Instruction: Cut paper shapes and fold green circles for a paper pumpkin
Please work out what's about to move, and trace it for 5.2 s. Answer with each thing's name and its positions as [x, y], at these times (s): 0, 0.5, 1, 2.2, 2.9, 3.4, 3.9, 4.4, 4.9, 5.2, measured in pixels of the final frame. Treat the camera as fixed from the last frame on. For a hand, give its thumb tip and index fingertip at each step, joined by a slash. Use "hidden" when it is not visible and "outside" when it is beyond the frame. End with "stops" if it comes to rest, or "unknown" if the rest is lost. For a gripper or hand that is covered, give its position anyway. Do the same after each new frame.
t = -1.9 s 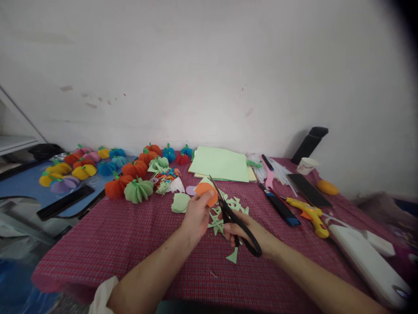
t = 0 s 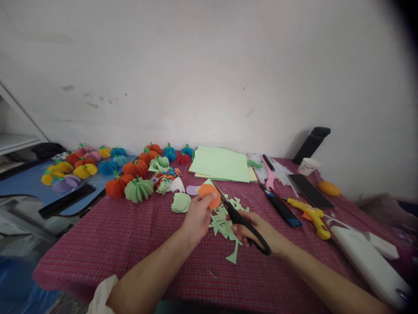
black-handled scissors: [235, 215] [236, 216] [239, 216] [248, 204] [248, 205] [252, 206] [242, 218] stops
orange paper template: [210, 196] [211, 196] [212, 198] [232, 217] [232, 218] [211, 199] [209, 199] [216, 205] stops
layered light green paper piece: [209, 182] [211, 183] [212, 185] [237, 209] [223, 196] [214, 187] [211, 185] [218, 192] hidden hidden
left hand: [217, 194]/[215, 193] [218, 195]/[216, 194] [220, 196]/[217, 195] [241, 222]/[241, 222] [236, 212]/[235, 210] [215, 193]/[212, 192] [211, 190]/[208, 190] [219, 196]/[215, 195] stops
right hand: [233, 227]/[229, 223] [235, 228]/[231, 223] [238, 227]/[233, 224] [241, 219]/[243, 204] [237, 217]/[242, 202] [250, 220]/[241, 209] [245, 233]/[236, 227] [239, 230]/[232, 224] stops

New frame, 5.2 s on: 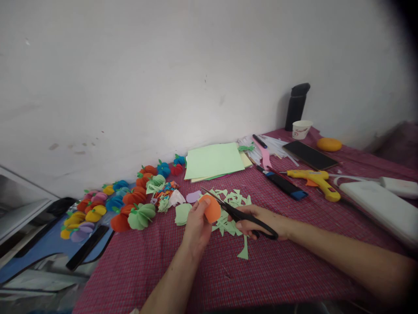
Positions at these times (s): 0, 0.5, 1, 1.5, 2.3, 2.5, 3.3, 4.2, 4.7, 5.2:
black-handled scissors: [236, 213] [237, 212] [239, 211] [243, 210] [240, 201] [239, 202] [243, 197] [244, 213] stops
orange paper template: [211, 208] [210, 209] [210, 210] [212, 211] [234, 228] [235, 230] [236, 225] [213, 215] stops
left hand: [210, 200]/[209, 200] [211, 200]/[209, 201] [211, 200]/[210, 201] [212, 202]/[211, 203] [239, 219]/[234, 223] [241, 223]/[236, 227] [237, 215]/[236, 216] [214, 204]/[209, 208] stops
right hand: [237, 226]/[232, 223] [239, 225]/[230, 221] [242, 225]/[234, 222] [246, 223]/[239, 221] [237, 221]/[232, 198] [239, 220]/[232, 202] [237, 215]/[236, 199] [252, 227]/[239, 223] [249, 227]/[241, 225] [247, 224]/[239, 224]

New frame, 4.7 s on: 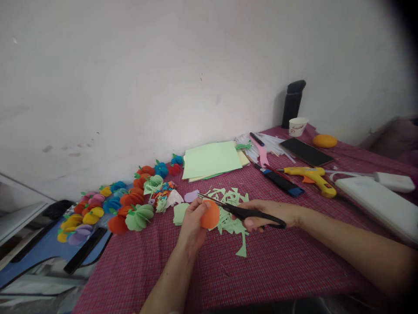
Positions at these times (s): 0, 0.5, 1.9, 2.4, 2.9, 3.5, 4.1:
black-handled scissors: [240, 212] [240, 211] [248, 207] [248, 207] [249, 204] [243, 195] [241, 196]
orange paper template: [210, 215] [210, 214] [215, 220] [214, 219] [213, 216] [214, 212] [229, 216]
left hand: [210, 203]/[204, 207] [210, 203]/[204, 206] [217, 209]/[211, 211] [216, 208]/[211, 210] [213, 205]/[209, 209] [213, 201]/[213, 202] [226, 208]/[226, 211]
right hand: [246, 225]/[238, 223] [244, 222]/[237, 223] [259, 224]/[245, 220] [259, 224]/[248, 219] [258, 220]/[241, 210] [237, 210]/[234, 198] [236, 216]/[235, 194]

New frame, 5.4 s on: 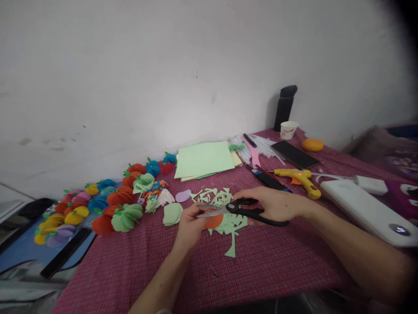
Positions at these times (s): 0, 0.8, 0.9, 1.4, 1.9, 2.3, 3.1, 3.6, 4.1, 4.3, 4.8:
black-handled scissors: [240, 208] [240, 209] [240, 209] [241, 209] [241, 209] [241, 208] [240, 203] [236, 194] [231, 201] [230, 201] [228, 211]
orange paper template: [214, 220] [215, 221] [216, 221] [216, 222] [216, 221] [217, 221] [213, 221] [213, 215] [219, 214] [219, 217] [197, 208]
left hand: [211, 216]/[214, 210] [213, 216]/[216, 212] [213, 216]/[217, 212] [213, 218]/[218, 213] [214, 216]/[217, 216] [215, 217]/[217, 216] [213, 212]/[213, 214] [209, 204]/[209, 205] [220, 210]/[221, 208] [225, 215]/[225, 212] [200, 200]/[197, 201]
right hand: [251, 222]/[233, 206] [252, 219]/[232, 205] [251, 220]/[232, 205] [251, 219]/[232, 206] [250, 219]/[233, 210] [249, 217]/[233, 210] [246, 215]/[238, 208] [229, 211]/[228, 195] [228, 216]/[225, 198] [228, 217]/[224, 200] [226, 227]/[222, 216]

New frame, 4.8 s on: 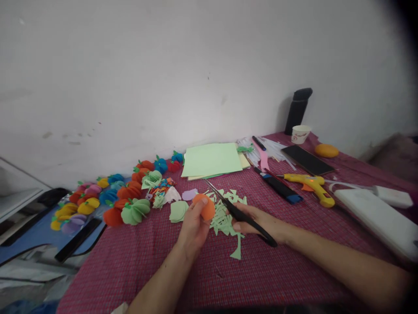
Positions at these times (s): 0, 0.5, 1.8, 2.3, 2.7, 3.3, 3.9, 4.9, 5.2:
black-handled scissors: [236, 212] [231, 218] [230, 218] [231, 218] [231, 215] [241, 195] [242, 201] [242, 200] [240, 204]
orange paper template: [204, 207] [205, 207] [205, 207] [205, 207] [202, 206] [210, 205] [228, 211] [230, 213] [230, 220]
left hand: [208, 199]/[205, 200] [207, 200]/[206, 201] [208, 200]/[206, 201] [207, 200]/[206, 201] [204, 199]/[203, 200] [209, 200]/[207, 197] [229, 212]/[218, 196] [221, 211]/[225, 208] [224, 210]/[226, 208]
right hand: [234, 228]/[229, 217] [229, 232]/[227, 226] [227, 233]/[228, 228] [227, 232]/[227, 227] [229, 228]/[228, 222] [239, 206]/[235, 191] [237, 213]/[237, 196] [237, 214]/[236, 197] [237, 218]/[235, 200]

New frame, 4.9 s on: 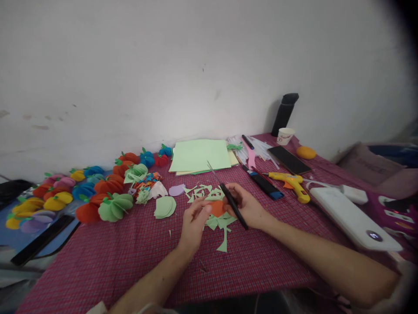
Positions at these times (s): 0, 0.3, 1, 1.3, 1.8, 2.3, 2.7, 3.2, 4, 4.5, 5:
black-handled scissors: [229, 196] [228, 200] [223, 205] [218, 209] [216, 211] [217, 211] [220, 211] [224, 202] [223, 199] stops
orange paper template: [217, 208] [217, 215] [227, 240] stops
layered light green paper piece: [213, 200] [216, 203] [199, 206] [198, 205] [198, 207] [198, 207] [198, 208] [197, 208] [212, 215] [218, 214] [213, 210]
left hand: [209, 206]/[212, 204] [211, 205]/[213, 203] [198, 196]/[198, 196] [197, 195]/[197, 196] [198, 195]/[197, 198] [198, 195]/[197, 198] [198, 196]/[198, 199] [199, 196]/[198, 197] [217, 210]/[213, 206] [211, 204]/[213, 205] [177, 211]/[162, 200]
right hand: [224, 209]/[224, 192] [224, 213]/[222, 196] [225, 218]/[220, 208] [223, 224]/[219, 217] [221, 225]/[219, 218] [220, 225]/[218, 217] [222, 225]/[219, 216] [224, 212]/[223, 207] [225, 204]/[221, 198] [221, 210]/[223, 212] [216, 208]/[218, 210]

